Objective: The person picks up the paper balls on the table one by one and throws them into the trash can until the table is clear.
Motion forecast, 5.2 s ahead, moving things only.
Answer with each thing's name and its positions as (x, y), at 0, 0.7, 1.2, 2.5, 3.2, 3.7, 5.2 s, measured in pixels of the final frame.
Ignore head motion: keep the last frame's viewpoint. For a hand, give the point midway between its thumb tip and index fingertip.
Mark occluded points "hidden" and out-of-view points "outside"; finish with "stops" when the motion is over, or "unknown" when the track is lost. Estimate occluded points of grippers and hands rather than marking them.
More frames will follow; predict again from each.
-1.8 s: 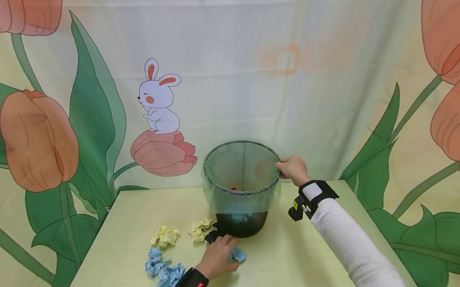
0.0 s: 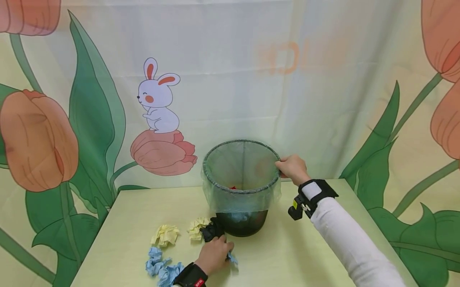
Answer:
crumpled blue paper ball: (231, 258) (237, 242) (244, 229) (248, 170) (244, 159) (241, 158) (243, 186)
left hand: (225, 244) (230, 228) (234, 216) (239, 168) (237, 158) stops

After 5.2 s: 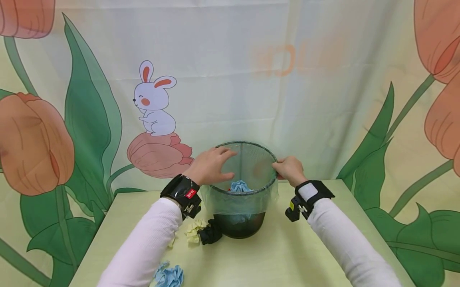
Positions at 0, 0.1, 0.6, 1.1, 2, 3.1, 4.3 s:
left hand: (230, 161) (229, 164) (226, 175) (215, 188) (202, 224) (189, 260) (184, 262)

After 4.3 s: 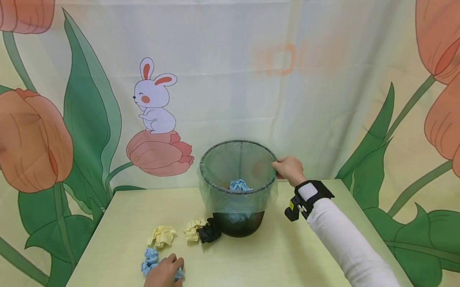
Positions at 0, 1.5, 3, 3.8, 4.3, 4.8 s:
crumpled blue paper ball: (177, 273) (180, 215) (209, 163) (224, 157) (229, 157) (230, 157)
left hand: (183, 260) (185, 208) (210, 163) (222, 158) (227, 158) (230, 157)

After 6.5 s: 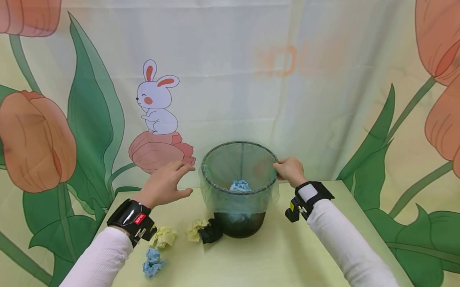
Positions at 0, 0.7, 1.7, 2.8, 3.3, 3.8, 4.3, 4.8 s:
crumpled blue paper ball: (153, 263) (153, 263) (158, 261) (157, 258) (159, 239) (171, 223) (177, 202) (181, 182)
left hand: (193, 176) (176, 208) (168, 248) (164, 248) (167, 231) (176, 215) (181, 197) (184, 180)

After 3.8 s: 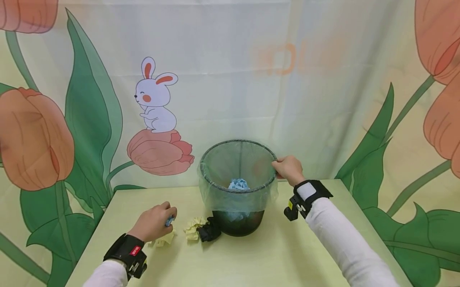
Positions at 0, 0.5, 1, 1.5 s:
crumpled blue paper ball: (169, 221) (175, 200) (179, 180) (189, 165)
left hand: (175, 214) (180, 196) (183, 178) (193, 166)

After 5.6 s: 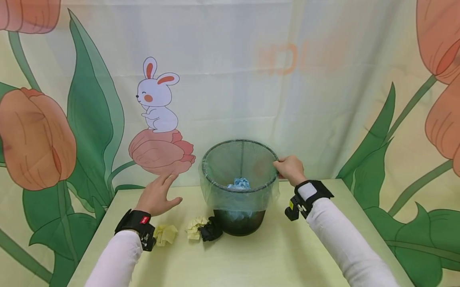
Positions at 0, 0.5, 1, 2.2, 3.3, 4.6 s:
crumpled yellow paper ball: (165, 234) (165, 234) (170, 233) (170, 243) (170, 212) (177, 181)
left hand: (181, 181) (178, 203) (178, 220) (173, 234) (176, 205) (184, 178)

